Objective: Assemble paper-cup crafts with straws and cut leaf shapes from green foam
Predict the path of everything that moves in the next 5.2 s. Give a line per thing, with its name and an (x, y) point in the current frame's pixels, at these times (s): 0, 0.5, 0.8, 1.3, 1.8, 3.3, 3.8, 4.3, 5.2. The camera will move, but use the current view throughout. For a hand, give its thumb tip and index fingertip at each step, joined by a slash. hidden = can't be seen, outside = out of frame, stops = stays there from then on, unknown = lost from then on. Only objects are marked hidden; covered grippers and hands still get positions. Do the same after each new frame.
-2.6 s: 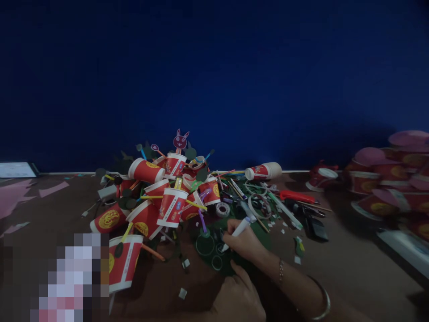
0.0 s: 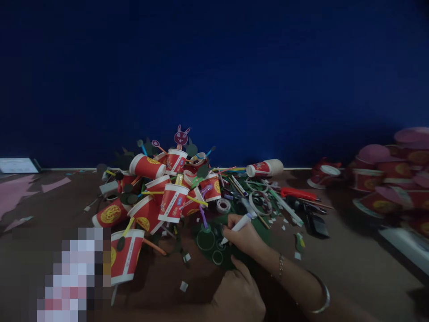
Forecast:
white marker pen: (238, 226) (238, 226) (237, 227) (238, 225) (234, 233) stops
left hand: (247, 281)/(242, 263) (247, 280)/(240, 261) (248, 281)/(241, 262) (246, 280)/(237, 261) (243, 280)/(232, 265) (243, 283)/(234, 266) (246, 285)/(237, 268) (244, 286)/(239, 266) (244, 286)/(235, 269)
right hand: (224, 228)/(231, 232) (224, 229)/(232, 231) (223, 228)/(231, 232) (223, 221)/(233, 228) (217, 232)/(226, 236) (217, 232)/(226, 235) (217, 236)/(226, 238) stops

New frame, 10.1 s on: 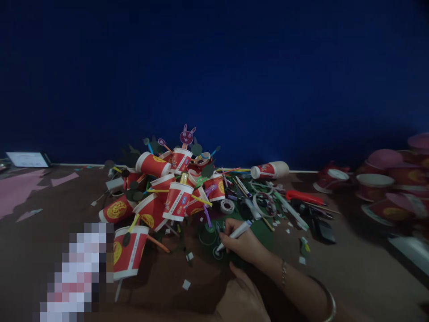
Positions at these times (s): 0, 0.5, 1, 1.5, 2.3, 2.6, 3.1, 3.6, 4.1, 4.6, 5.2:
white marker pen: (235, 235) (241, 224) (242, 227) (241, 227) (242, 227) (242, 226) (243, 226) (242, 227) (242, 227) (242, 228) (235, 237)
right hand: (219, 236)/(228, 239) (228, 217)/(237, 225) (228, 227)/(235, 231) (226, 227)/(234, 231) (229, 227)/(236, 230) (228, 226)/(235, 230) (230, 227)/(237, 230) (230, 231)/(236, 233) (229, 229)/(236, 232) (227, 227)/(235, 233) (221, 238)/(230, 241)

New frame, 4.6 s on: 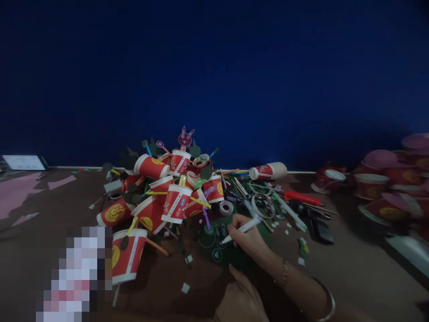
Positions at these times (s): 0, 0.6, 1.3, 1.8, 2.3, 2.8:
white marker pen: (241, 230) (234, 239) stops
left hand: (240, 282)/(235, 270) (241, 286)/(235, 270) (244, 287)/(237, 271) (247, 290)/(241, 268) (245, 290)/(237, 270) (249, 293)/(242, 272)
right hand: (226, 229)/(234, 234) (220, 239)/(229, 243) stops

